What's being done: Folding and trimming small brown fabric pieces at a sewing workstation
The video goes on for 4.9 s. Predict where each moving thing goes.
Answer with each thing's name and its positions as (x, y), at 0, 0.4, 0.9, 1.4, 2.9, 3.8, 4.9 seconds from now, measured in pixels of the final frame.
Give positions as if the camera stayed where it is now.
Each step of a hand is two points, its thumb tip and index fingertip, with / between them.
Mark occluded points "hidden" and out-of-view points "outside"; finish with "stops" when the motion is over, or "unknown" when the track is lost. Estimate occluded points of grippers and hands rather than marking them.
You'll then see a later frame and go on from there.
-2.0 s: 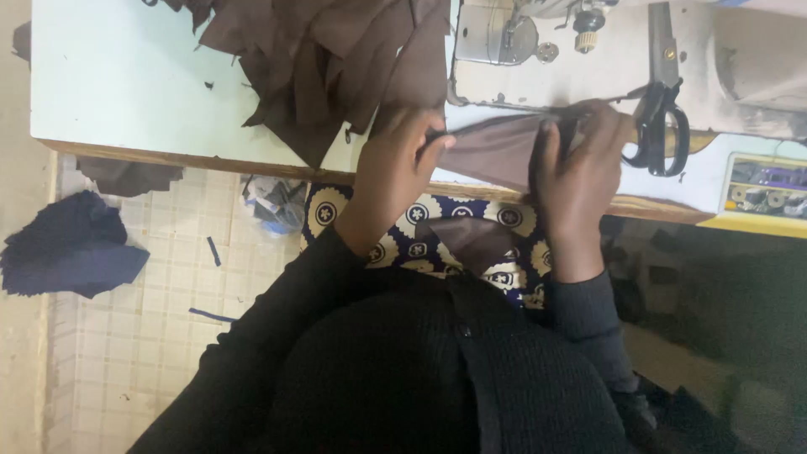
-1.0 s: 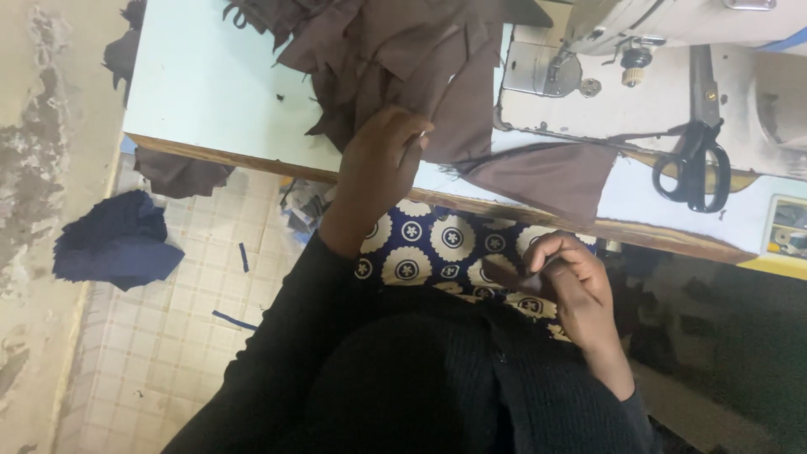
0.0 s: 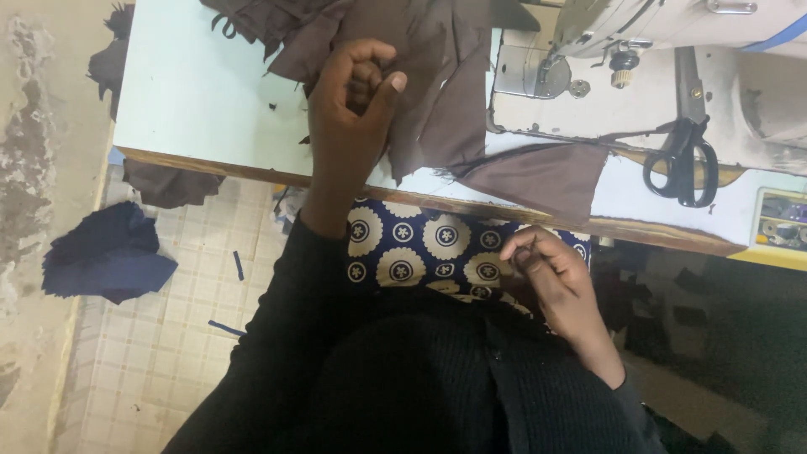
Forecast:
brown fabric piece: (520, 288) (477, 197) hidden hidden (567, 288) (602, 280) (585, 259)
brown fabric piece: hidden hidden hidden (359, 24) (514, 258) (540, 226) (557, 170)
left hand: (400, 77)/(389, 57) (453, 66)/(451, 33) (377, 31)/(366, 31) (302, 59)/(318, 30) (545, 242)/(536, 240) (487, 206)/(486, 196) (571, 244)/(567, 250)
right hand: (520, 249)/(504, 259) (452, 138)/(457, 118) (389, 123)/(382, 147) (479, 62)/(457, 23) (572, 221)/(556, 218) (590, 209)/(591, 207) (621, 201)/(617, 195)

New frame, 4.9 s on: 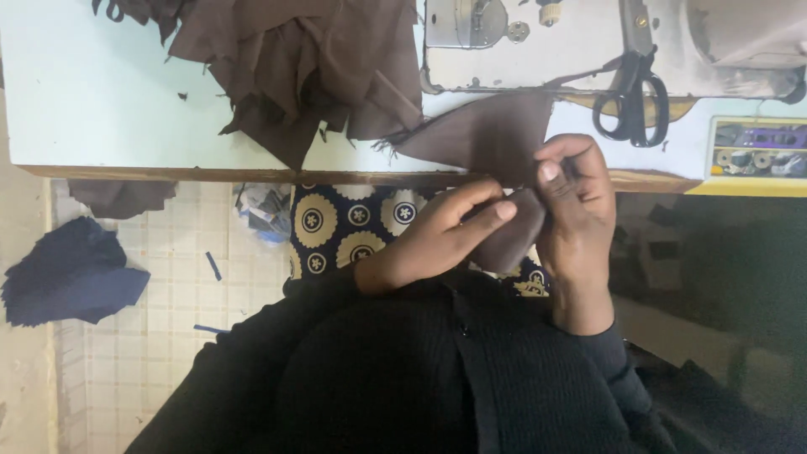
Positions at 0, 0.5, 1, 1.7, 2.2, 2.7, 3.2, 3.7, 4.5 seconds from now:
black-handled scissors: (636, 69) (636, 69) (636, 69) (636, 69) (636, 69) (636, 69) (630, 69) (623, 167) (549, 270)
stack of brown fabric triangles: (485, 136) (485, 136) (485, 136) (477, 144) (482, 141) (465, 149) (462, 158) (475, 164) (456, 142)
brown fabric piece: (508, 233) (466, 218) (475, 142) hidden hidden hidden hidden hidden hidden
left hand: (507, 213)/(507, 219) (444, 194)/(443, 187) (426, 131)/(424, 124) (413, 179)/(405, 193) (424, 192)/(432, 198) (454, 234)/(450, 212) (452, 200)/(458, 187) (479, 187)/(478, 176) (435, 171)/(466, 178)
right hand: (553, 161)/(550, 154) (501, 194)/(517, 187) (540, 105)/(552, 98) (507, 144)/(485, 133) (446, 170)/(465, 133) (428, 211)/(437, 158) (611, 115)/(634, 100) (597, 216)/(609, 207) (535, 338)/(561, 310)

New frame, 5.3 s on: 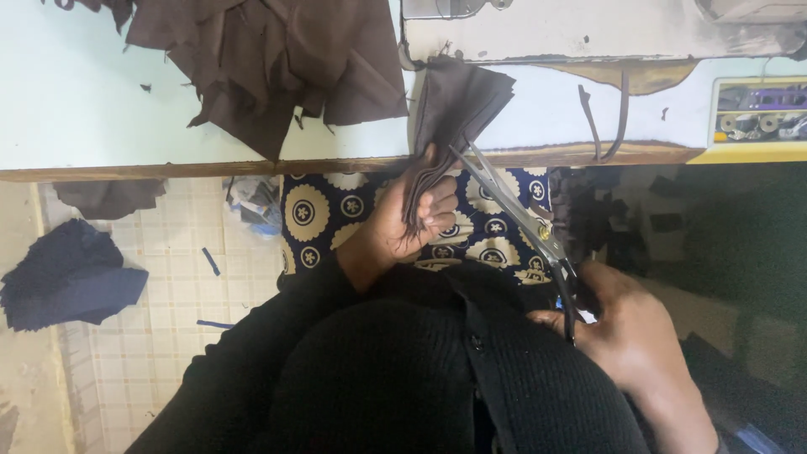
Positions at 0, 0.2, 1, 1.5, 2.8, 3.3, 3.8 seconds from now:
black-handled scissors: (552, 252) (556, 251) (566, 250) (571, 252) (515, 213) (516, 215) (551, 267)
stack of brown fabric triangles: (448, 124) (453, 124) (456, 124) (470, 139) (474, 150) (466, 154) (477, 151)
brown fabric offcut: hidden hidden hidden hidden hidden (515, 114) (702, 62)
left hand: (429, 153)/(458, 167) (433, 154)/(450, 170) (433, 152)/(461, 170) (454, 164)/(465, 153) (477, 197)/(472, 184) (471, 196)/(468, 182) (480, 173)/(482, 165)
right hand: (538, 319)/(570, 289) (541, 321)/(580, 289) (542, 316)/(586, 281) (548, 314)/(580, 271) (491, 266)/(520, 244) (501, 252)/(523, 265) (549, 315)/(549, 322)

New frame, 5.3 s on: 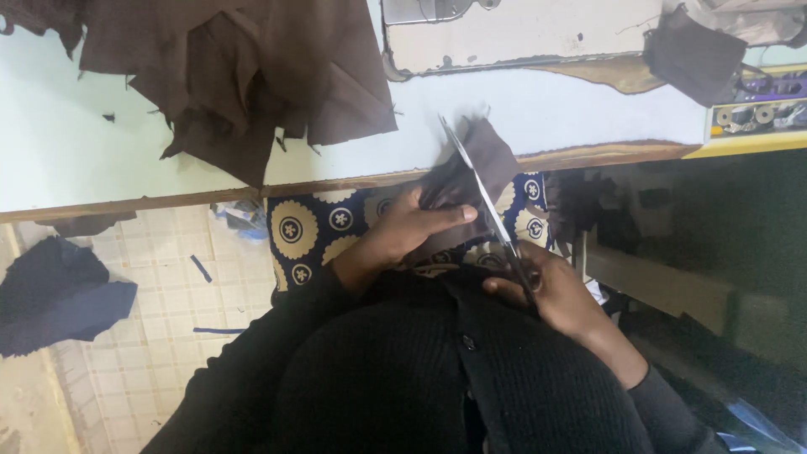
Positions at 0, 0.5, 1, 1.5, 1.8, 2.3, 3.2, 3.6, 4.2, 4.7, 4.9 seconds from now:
black-handled scissors: (507, 242) (506, 248) (586, 83) (618, 65) stops
stack of brown fabric triangles: (454, 189) (445, 196) (436, 195) (503, 140) (613, 79) outside stops
brown fabric piece: hidden hidden hidden hidden hidden hidden (423, 111) (442, 118) (520, 91) (467, 91) (455, 108)
brown fabric piece: hidden hidden hidden hidden hidden hidden (423, 80) (423, 80) (423, 80) (381, 136) (325, 218)
left hand: (460, 215)/(463, 189) (467, 214)/(462, 194) (472, 202)/(458, 187) (517, 142)/(521, 123) (572, 133)/(566, 94) (360, 132)/(367, 105) (403, 127)/(404, 87) (391, 131)/(395, 132) (436, 144)/(446, 124) (381, 175)/(386, 169) (322, 192)/(339, 185)
right hand: (479, 282)/(502, 268) (493, 275)/(518, 291) (560, 140)/(583, 120) (579, 176)/(554, 166) (650, 100)/(632, 90) (585, 70)/(603, 25) (473, 131)/(476, 126) (514, 96)/(523, 87) (586, 61)/(606, 51) (517, 91)/(498, 61) (511, 94)/(499, 81)

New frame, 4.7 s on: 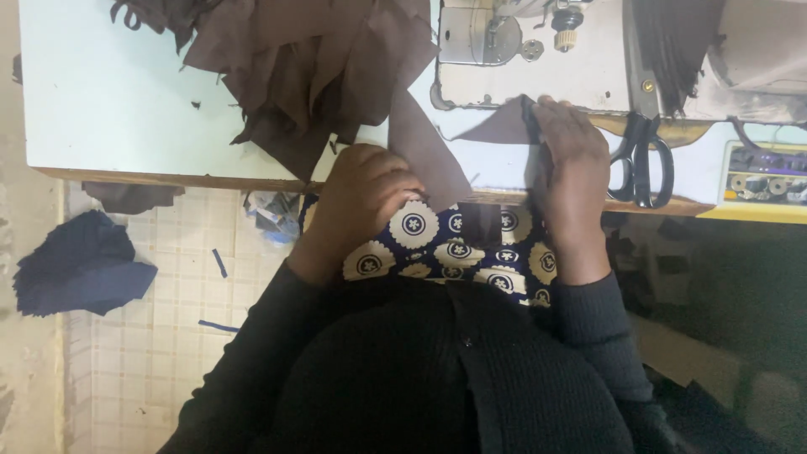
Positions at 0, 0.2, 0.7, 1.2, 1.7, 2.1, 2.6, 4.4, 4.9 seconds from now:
brown fabric piece: (502, 126) (489, 138) (509, 133) (509, 133) hidden hidden hidden hidden hidden
brown fabric piece: (424, 151) (373, 203) (466, 202) (505, 167) (501, 145) stops
brown fabric piece: hidden hidden hidden hidden hidden (395, 118) (483, 219) hidden (517, 354)
brown fabric piece: hidden hidden hidden hidden hidden hidden hidden (254, 85) (458, 233)
left hand: (414, 190)/(419, 185) (367, 190)/(380, 188) (479, 193)/(504, 171) (458, 163)/(461, 150) (404, 100)/(394, 96) (403, 136)/(417, 155) (322, 62)/(317, 47) (291, 53)/(287, 48) (454, 203)/(465, 198)
right hand: (546, 134)/(532, 107) (540, 136)/(531, 123) (502, 199)/(472, 172) (555, 143)/(565, 141) (556, 127)/(592, 110) (481, 185)/(500, 131) (492, 225)/(516, 220) unknown

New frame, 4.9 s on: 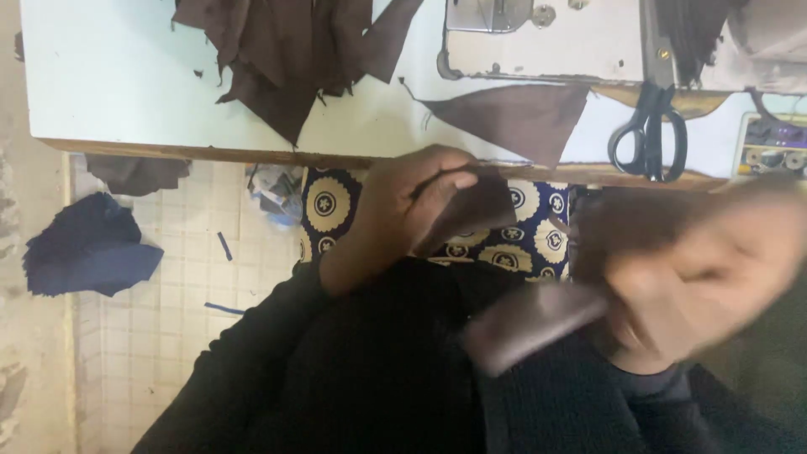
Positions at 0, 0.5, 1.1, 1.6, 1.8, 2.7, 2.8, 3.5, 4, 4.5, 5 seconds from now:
brown fabric piece: (530, 325) (553, 247) (565, 207) (586, 196) (556, 208) (530, 124) (522, 123) (543, 121) stops
brown fabric piece: (473, 208) (511, 204) (523, 142) (534, 119) (534, 119) hidden hidden hidden hidden hidden hidden
brown fabric piece: hidden hidden hidden hidden hidden (406, 45) (406, 45) (426, 10) (467, 84) (506, 156) (517, 205)
left hand: (467, 182)/(478, 179) (493, 210)/(501, 207) (457, 127)/(458, 123) (460, 118)/(444, 104) (532, 186)/(526, 152) (449, 121)/(452, 120) (444, 121)/(445, 121) (418, 37)/(404, 28) (453, 96)/(460, 100) (485, 181)/(483, 136) (527, 218)/(553, 169)
right hand: (644, 264)/(652, 262) (508, 225)/(510, 179) (576, 135)/(586, 139) (613, 131)/(621, 133) (549, 183)/(555, 180) (593, 107)/(588, 101) (578, 100)/(585, 91) (495, 158)/(511, 117) (474, 158)/(479, 129) (537, 193)/(549, 193) (530, 207)/(524, 198)

